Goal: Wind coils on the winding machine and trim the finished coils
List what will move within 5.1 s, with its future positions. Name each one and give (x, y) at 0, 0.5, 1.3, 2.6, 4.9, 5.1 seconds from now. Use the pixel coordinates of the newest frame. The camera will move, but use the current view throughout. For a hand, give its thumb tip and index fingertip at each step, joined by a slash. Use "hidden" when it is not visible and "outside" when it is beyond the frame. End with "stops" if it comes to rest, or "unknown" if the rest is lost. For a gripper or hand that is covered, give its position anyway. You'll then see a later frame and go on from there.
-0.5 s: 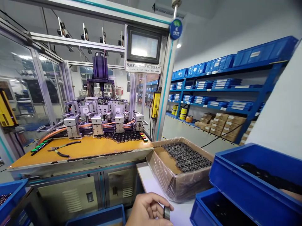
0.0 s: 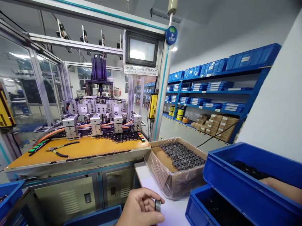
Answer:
silver metal stator core: (158, 206) (152, 208) (174, 219) (181, 222) hidden hidden
left hand: (167, 223)/(160, 202) (161, 224)/(156, 200) outside/(177, 212) (174, 215)/(178, 207) (182, 164)/(180, 160) (174, 183)/(174, 170)

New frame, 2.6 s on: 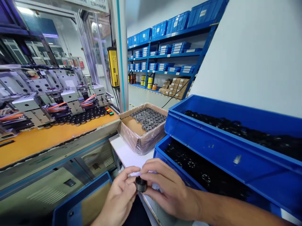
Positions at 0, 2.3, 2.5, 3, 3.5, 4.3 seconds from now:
silver metal stator core: hidden hidden (138, 145) (122, 179) (135, 183) (139, 188)
black plastic end cap: hidden hidden hidden (137, 179) (143, 184) (144, 189)
left hand: (135, 183)/(140, 171) (148, 127)/(146, 124) (139, 148)/(139, 136) (125, 187)/(124, 173) (142, 193)/(139, 177) (149, 202)/(142, 178)

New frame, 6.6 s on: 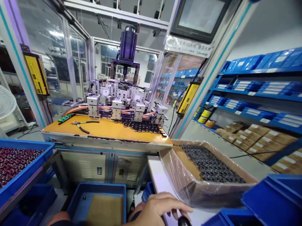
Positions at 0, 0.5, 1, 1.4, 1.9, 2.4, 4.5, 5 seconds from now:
silver metal stator core: hidden (188, 224) (184, 214) outside outside outside hidden hidden
black plastic end cap: hidden hidden (273, 214) outside outside outside hidden hidden

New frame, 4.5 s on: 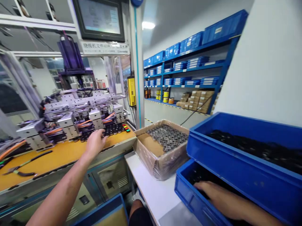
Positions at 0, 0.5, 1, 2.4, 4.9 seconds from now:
silver metal stator core: hidden hidden (156, 152) outside (147, 220)
black plastic end cap: hidden hidden hidden outside (144, 219)
left hand: (107, 136)/(105, 133) (158, 142)/(156, 139) (160, 153)/(159, 148) outside/(161, 218) outside/(154, 215)
right hand: (202, 197)/(196, 196) (203, 212)/(203, 214) (201, 195)/(200, 201) outside/(163, 225) unknown

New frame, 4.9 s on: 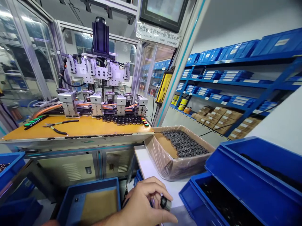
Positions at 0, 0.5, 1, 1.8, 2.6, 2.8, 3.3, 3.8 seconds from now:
silver metal stator core: (167, 204) (162, 202) (160, 196) (183, 215) (184, 220) (184, 219) outside (193, 221)
black plastic end cap: hidden hidden hidden (191, 218) (192, 225) (192, 224) (192, 222) (192, 214)
left hand: outside/(173, 203) (177, 224)/(168, 200) (169, 213)/(167, 192) outside/(190, 208) outside/(190, 214) outside/(187, 213) outside/(199, 223) (186, 217)/(187, 205)

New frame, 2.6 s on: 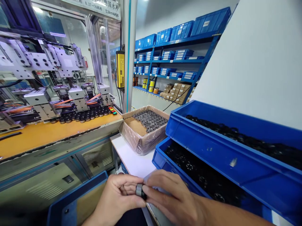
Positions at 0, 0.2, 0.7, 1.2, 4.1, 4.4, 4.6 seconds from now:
silver metal stator core: (139, 190) (139, 189) (145, 193) (145, 187) hidden hidden hidden
black plastic end cap: (143, 191) (144, 191) (145, 188) (145, 181) hidden hidden hidden
silver metal stator core: hidden hidden hidden hidden hidden (124, 142) (119, 159)
left hand: (148, 206)/(145, 181) (149, 206)/(144, 181) (146, 197)/(148, 186) (141, 186)/(144, 175) (146, 132)/(146, 131) (125, 139)/(129, 139) (119, 160)/(119, 154)
right hand: (152, 198)/(144, 192) (151, 196)/(144, 190) (154, 191)/(145, 187) (150, 189)/(145, 183) unknown

